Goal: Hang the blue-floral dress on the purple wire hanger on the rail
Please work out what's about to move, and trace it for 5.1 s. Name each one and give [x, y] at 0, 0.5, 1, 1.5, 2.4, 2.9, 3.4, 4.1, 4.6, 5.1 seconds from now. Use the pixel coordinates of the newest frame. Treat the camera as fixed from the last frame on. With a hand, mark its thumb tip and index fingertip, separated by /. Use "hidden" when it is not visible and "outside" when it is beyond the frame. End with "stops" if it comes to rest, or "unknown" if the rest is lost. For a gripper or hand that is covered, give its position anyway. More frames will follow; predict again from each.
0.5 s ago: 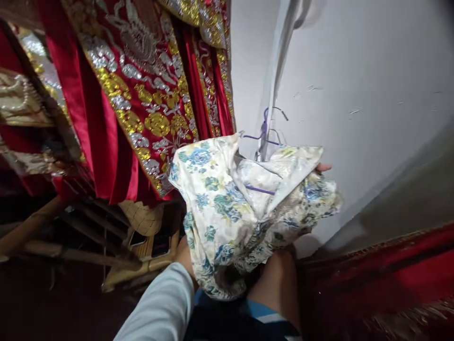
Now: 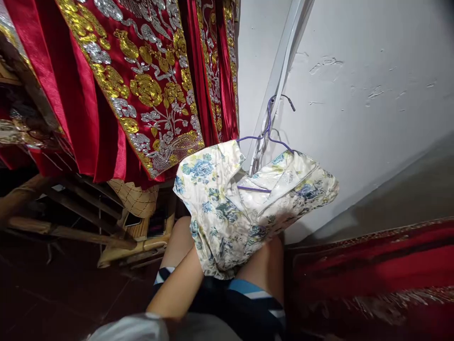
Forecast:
blue-floral dress: hidden [232, 205] [229, 195] [244, 199] [234, 195] [251, 212] [253, 244] [236, 216] [240, 213] [242, 212]
purple wire hanger: hidden [253, 147] [253, 147] [253, 147] [253, 147] [253, 147] [253, 147] [253, 147] [253, 147] [266, 151]

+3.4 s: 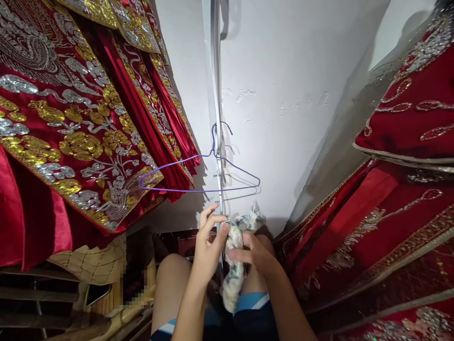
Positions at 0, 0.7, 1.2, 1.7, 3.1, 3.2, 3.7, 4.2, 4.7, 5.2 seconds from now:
blue-floral dress: [236, 256] [218, 234] [220, 231] [220, 229] [218, 225] [214, 240] [158, 275] [229, 213] [222, 224] [211, 220]
purple wire hanger: [208, 172] [208, 172] [208, 172] [222, 170] [165, 160] [155, 186] [159, 235] [247, 154] [221, 174] [221, 171]
left hand: [228, 223]/[229, 224] [182, 232]/[178, 239] [182, 216]/[178, 222] [187, 183]/[181, 192] [176, 164]/[169, 181] [166, 167]/[162, 187] [212, 182]/[209, 199] [174, 193]/[192, 191] [201, 237]/[197, 228] [209, 239]/[202, 228]
right hand: [228, 250]/[232, 254] [235, 186]/[231, 189] [246, 191]/[249, 195] [250, 191]/[254, 172] [290, 173]/[246, 187] [272, 201]/[234, 216] [243, 220]/[250, 229] [306, 174]/[301, 177] [291, 197]/[281, 199] [223, 235]/[225, 250]

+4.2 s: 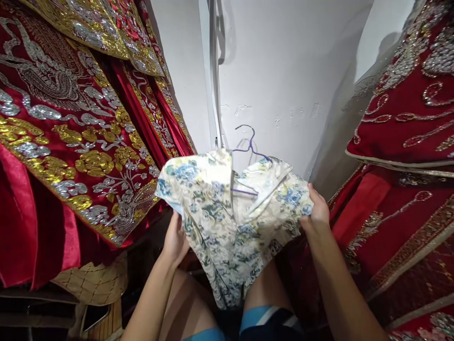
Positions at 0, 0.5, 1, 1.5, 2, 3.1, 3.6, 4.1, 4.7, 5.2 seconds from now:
blue-floral dress: [233, 223] [227, 235] [215, 231] [216, 223] [229, 221] [241, 222] [241, 268] [235, 257] [216, 241] [216, 236]
purple wire hanger: [248, 166] [225, 185] [225, 182] [225, 182] [225, 182] [225, 182] [225, 182] [225, 182] [225, 182] [230, 184]
left hand: [179, 205]/[196, 202] [206, 249]/[200, 240] [214, 251]/[206, 239] [230, 252]/[233, 258] [228, 236]/[228, 227] [213, 235]/[212, 238] [233, 234]/[235, 238] [217, 262]/[206, 273] [173, 213]/[163, 222] [180, 200]/[181, 193]
right hand: [305, 182]/[301, 185] [293, 205]/[283, 206] [227, 246]/[230, 261] [230, 241]/[228, 255] [228, 184]/[224, 194] [253, 236]/[252, 251] [233, 253]/[229, 258] [251, 213]/[249, 210] [248, 206]/[245, 207] [248, 214]/[250, 214]

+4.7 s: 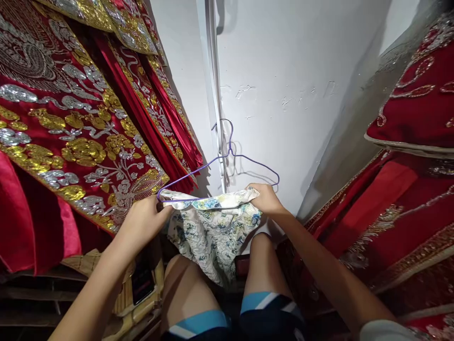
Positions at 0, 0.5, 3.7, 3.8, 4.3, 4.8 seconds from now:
blue-floral dress: [216, 232] [215, 228] [208, 230] [208, 228] [214, 220] [222, 217]
purple wire hanger: [226, 172] [229, 174] [217, 169] stops
left hand: [171, 204]/[162, 213] [178, 191]/[178, 184] [203, 245]/[205, 233] [206, 250]/[206, 236] [197, 240]/[183, 236] [232, 240]/[230, 250]
right hand: [250, 197]/[246, 198] [250, 206]/[252, 206] [232, 241]/[236, 258] [231, 241]/[233, 257] [235, 246]/[240, 259] [225, 196]/[225, 206]

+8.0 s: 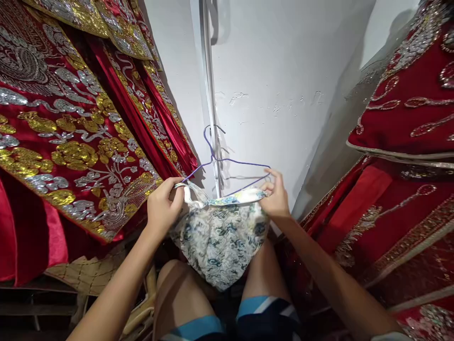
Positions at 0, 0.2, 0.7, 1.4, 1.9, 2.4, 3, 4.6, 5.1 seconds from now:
blue-floral dress: [220, 235] [224, 232] [223, 221] [225, 222] [174, 278] [222, 226] [218, 227] [216, 214] [233, 222]
purple wire hanger: [219, 173] [218, 171] [210, 170] [210, 160] [145, 229] [237, 169] [216, 175] stops
left hand: [181, 187]/[186, 183] [178, 187]/[183, 183] [170, 177]/[167, 169] [181, 172]/[180, 172] [175, 172]/[196, 183] unknown
right hand: [258, 197]/[260, 173] [265, 187]/[260, 173] [268, 188]/[271, 193] [281, 168]/[271, 173] [233, 210]/[228, 193] [294, 179]/[287, 185] [288, 216]/[280, 216] [221, 202]/[224, 212] [240, 232]/[243, 245]

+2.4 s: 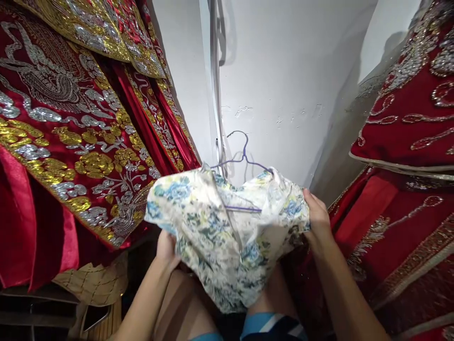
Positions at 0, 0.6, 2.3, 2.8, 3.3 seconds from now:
blue-floral dress: [227, 235] [222, 236] [222, 222] [238, 231] [239, 271]
purple wire hanger: [243, 178] [223, 183] stops
right hand: [299, 189]/[292, 194] [294, 226]/[286, 226] [226, 210]/[229, 220] [246, 241]/[248, 255] [234, 255]/[235, 251]

